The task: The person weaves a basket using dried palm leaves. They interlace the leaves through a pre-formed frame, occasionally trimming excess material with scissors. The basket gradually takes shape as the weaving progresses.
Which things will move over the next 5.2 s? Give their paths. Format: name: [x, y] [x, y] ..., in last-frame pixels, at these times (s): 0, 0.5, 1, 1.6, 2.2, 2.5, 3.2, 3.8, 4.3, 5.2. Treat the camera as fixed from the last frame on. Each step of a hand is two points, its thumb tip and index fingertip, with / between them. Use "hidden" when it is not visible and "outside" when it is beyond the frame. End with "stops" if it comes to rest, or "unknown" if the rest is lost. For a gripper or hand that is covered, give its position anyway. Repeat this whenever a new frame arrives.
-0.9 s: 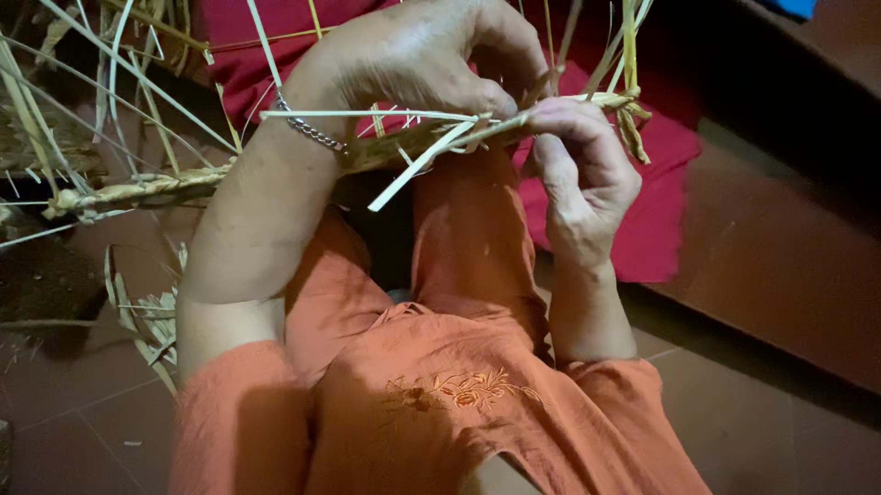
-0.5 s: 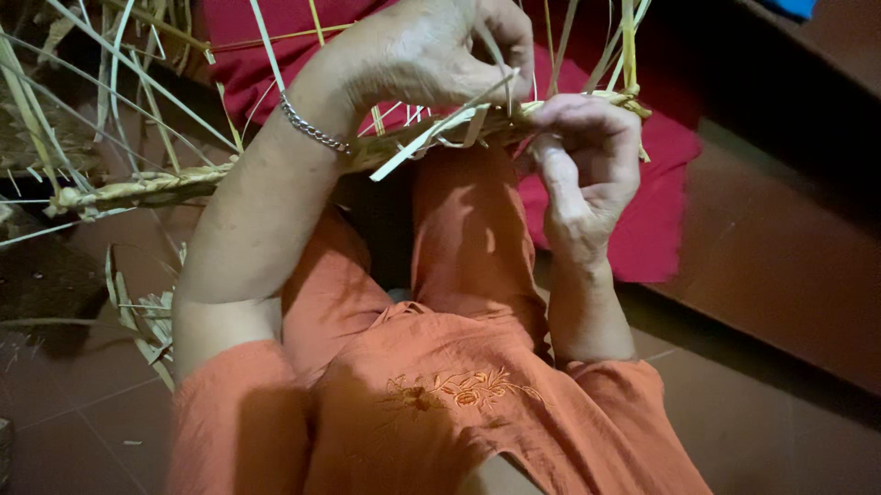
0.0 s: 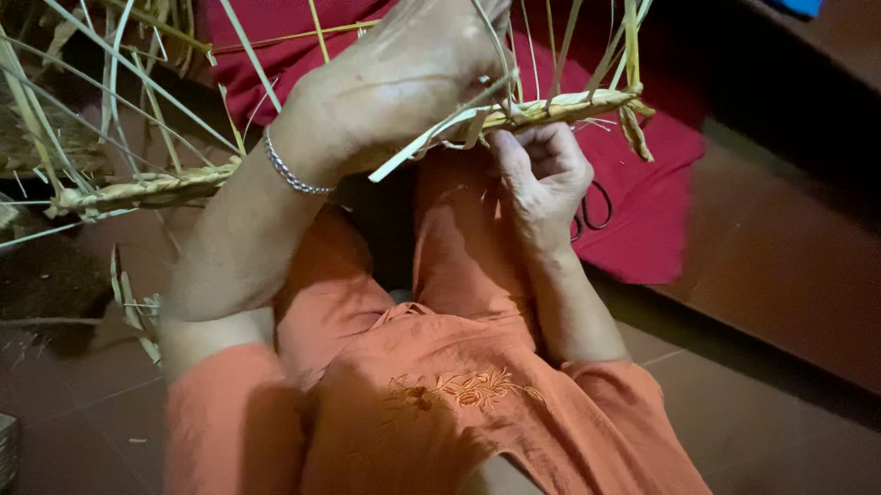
woven palm leaf basket: [358, 148] [360, 151] [361, 154] [358, 154] [361, 156] [366, 156] [347, 162] [323, 149] [328, 160] [385, 98]
left hand: [484, 100]/[488, 85] [488, 102]/[502, 92] [491, 110]/[502, 92] [494, 118]/[487, 102] [496, 128]/[516, 106] [522, 108]/[510, 107] [375, 141]/[406, 122] [374, 160]/[386, 140] [381, 164]/[392, 139] [195, 170]/[175, 164]
right hand: [503, 138]/[513, 146] [500, 132]/[514, 144] [502, 135]/[517, 141] [500, 142]/[520, 131] [508, 146]/[514, 145] [497, 156]/[498, 156] [572, 176]/[594, 157] [623, 131]/[636, 113] [575, 143]/[592, 114] [711, 10]/outside

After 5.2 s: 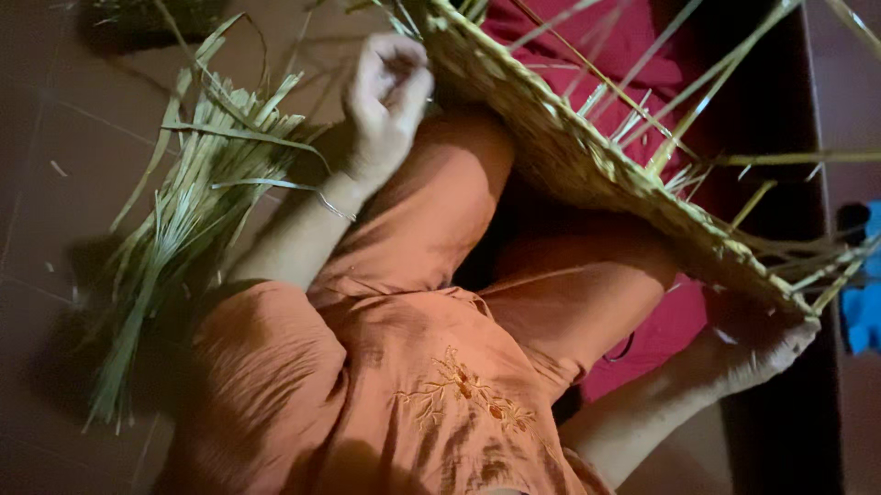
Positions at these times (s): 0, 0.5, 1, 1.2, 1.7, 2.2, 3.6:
black metal scissors: [619, 346] hidden hidden hidden hidden [613, 382] [407, 99]
long dried palm leaf strip: hidden hidden [348, 11] [353, 53] [311, 117] [333, 81] [441, 44]
right hand: [815, 327]/[796, 295] [858, 331]/[849, 289] [693, 309]/[672, 293] [663, 315]/[641, 300] [650, 330]/[624, 312] [683, 370]/[653, 338] [474, 113]/[459, 149]

